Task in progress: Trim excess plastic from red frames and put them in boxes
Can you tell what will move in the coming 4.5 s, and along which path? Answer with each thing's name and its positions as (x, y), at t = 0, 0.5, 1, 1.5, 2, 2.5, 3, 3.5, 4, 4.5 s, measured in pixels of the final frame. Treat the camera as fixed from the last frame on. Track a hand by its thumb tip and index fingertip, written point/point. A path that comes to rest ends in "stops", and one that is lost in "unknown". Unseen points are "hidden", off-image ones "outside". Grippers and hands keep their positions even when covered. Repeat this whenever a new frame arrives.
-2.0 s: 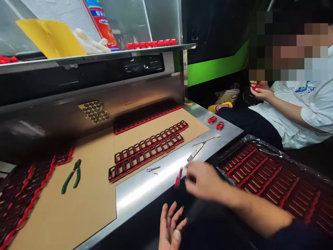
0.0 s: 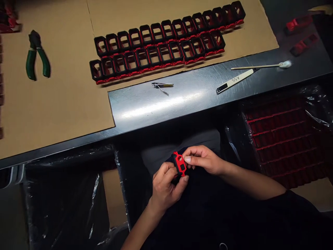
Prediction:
red and black plastic frame: hidden (166, 173) (170, 171) (169, 170) (168, 174) (169, 178) (171, 179) (172, 175) (173, 174) (172, 181)
left hand: (186, 174)/(183, 173) (173, 168)/(169, 156) (179, 169)/(177, 156) (187, 172)/(171, 153) (183, 174)/(170, 155) (180, 175)/(169, 158) (180, 174)/(173, 158) (182, 174)/(163, 152) (181, 173)/(169, 154) (179, 173)/(163, 178)
right hand: (183, 160)/(182, 163) (184, 163)/(184, 160) (184, 167)/(182, 167) (183, 168)/(180, 170) (183, 167)/(178, 167) (186, 161)/(178, 165) (182, 151)/(180, 157) (182, 166)/(181, 170) (183, 159)/(181, 166) (184, 171)/(177, 163)

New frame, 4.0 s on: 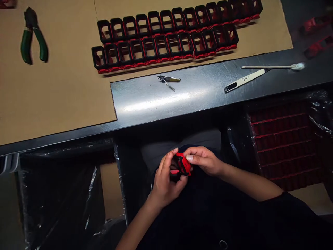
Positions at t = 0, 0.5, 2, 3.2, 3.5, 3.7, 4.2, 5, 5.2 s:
red and black plastic frame: (184, 164) (183, 166) (180, 163) (159, 166) (154, 172) (164, 174) (190, 172) (186, 171) (185, 170)
red and black plastic frame: (174, 173) (174, 180) (172, 172) (166, 183) (162, 189) (155, 181) (177, 177) (174, 178) (173, 178)
metal nail clipper: (168, 81) (168, 81) (168, 81) (168, 81) (171, 83) (180, 125) (201, 174) (198, 175) (197, 173)
left hand: (183, 171)/(172, 153) (180, 172)/(167, 177) (184, 172)/(170, 146) (162, 182)/(159, 147) (152, 193)/(155, 151) (172, 193)/(161, 154) (193, 182)/(187, 158) (191, 182)/(183, 157) (191, 183)/(182, 157)
right hand: (186, 159)/(183, 165) (186, 170)/(179, 161) (184, 160)/(178, 157) (177, 132)/(176, 128) (168, 86)/(173, 79) (184, 127)/(178, 119) (200, 186)/(198, 185) (196, 184)/(196, 182) (196, 184)/(194, 181)

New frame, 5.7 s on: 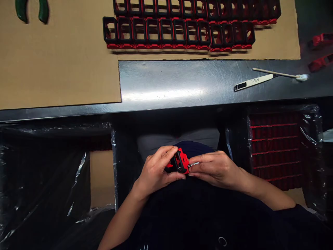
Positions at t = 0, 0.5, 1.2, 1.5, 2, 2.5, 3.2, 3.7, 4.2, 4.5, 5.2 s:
red and black plastic frame: (181, 161) (175, 161) (169, 163) (174, 161) (181, 165) (182, 166) (185, 168) (185, 167) (183, 166) (173, 161) (174, 159)
red and black plastic frame: (170, 167) (163, 165) (159, 169) (164, 168) hidden hidden hidden hidden (173, 172) (165, 164) (166, 163)
metal nail clipper: (194, 165) (188, 158) (190, 80) stops
left hand: (186, 177)/(180, 147) (183, 173)/(172, 148) (180, 172)/(159, 155) (185, 168)/(167, 153) (186, 169)/(180, 162) (186, 170)/(181, 163) (189, 173)/(183, 161) (188, 173)/(183, 160) (189, 177)/(179, 161) (181, 182)/(164, 145) (184, 173)/(166, 145)
right hand: (192, 174)/(188, 173) (192, 166)/(188, 166) (197, 93)/(199, 90) (183, 159)/(176, 153) (184, 162)/(182, 169) (187, 162)/(187, 171) (190, 164)/(202, 171) (188, 164)/(194, 171) (192, 160)/(187, 165) (189, 161)/(181, 161) (182, 164)/(178, 162)

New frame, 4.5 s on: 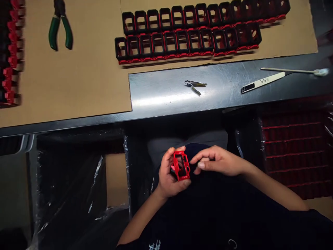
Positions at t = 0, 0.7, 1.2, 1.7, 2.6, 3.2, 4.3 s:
red and black plastic frame: (181, 165) (182, 163) (182, 161) (181, 160) (185, 155) (187, 157) (122, 163)
left hand: (189, 186)/(171, 150) (192, 177)/(173, 150) (192, 174)/(175, 149) (192, 171)/(173, 148) (184, 174)/(174, 151) (181, 166)/(177, 163) (124, 161)/(121, 162)
right hand: (196, 165)/(189, 165) (189, 169)/(185, 166) (188, 166)/(187, 164) (188, 170)/(186, 162) (191, 163)/(189, 152) (195, 158)/(190, 147) (185, 145)/(186, 141)

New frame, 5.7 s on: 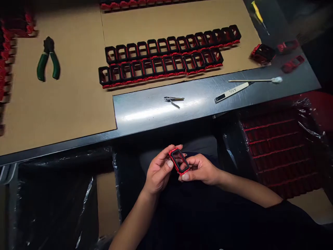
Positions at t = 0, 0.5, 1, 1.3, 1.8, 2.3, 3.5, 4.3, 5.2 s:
red and black plastic frame: (179, 161) (174, 164) (173, 166) (174, 167) (176, 167) (174, 170) (177, 168) (174, 167) (177, 170)
left hand: (172, 161)/(173, 146) (166, 170)/(166, 152) (181, 182)/(168, 153) (179, 179)/(166, 153) (178, 180)/(166, 151) (175, 178)/(173, 162) (179, 175)/(171, 158) (178, 174)/(167, 155) (177, 179)/(172, 158)
right hand: (180, 180)/(181, 175) (175, 181)/(177, 174) (177, 176)/(176, 178) (183, 174)/(176, 170) (176, 174)/(175, 170) (177, 175)/(174, 175) (179, 169)/(172, 168) (182, 167)/(176, 164) (179, 163)/(174, 163)

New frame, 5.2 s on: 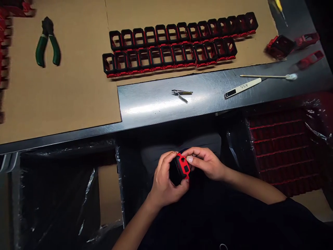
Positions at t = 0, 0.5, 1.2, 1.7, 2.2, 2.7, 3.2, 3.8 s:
red and black plastic frame: (183, 166) (182, 165) (168, 159) (176, 164) (180, 166) (180, 170) (187, 165) (180, 161)
left hand: (182, 175)/(178, 154) (184, 174)/(178, 153) (156, 160)/(177, 157) (178, 177)/(174, 154) (179, 173)/(175, 154) (181, 176)/(171, 163) (198, 182)/(183, 155) (188, 168)/(176, 145)
right hand: (185, 159)/(179, 159) (185, 157)/(179, 159) (185, 159)/(182, 163) (184, 159)/(180, 163) (185, 165)/(180, 162) (186, 174)/(185, 169) (190, 156)/(184, 164) (183, 161)/(183, 160)

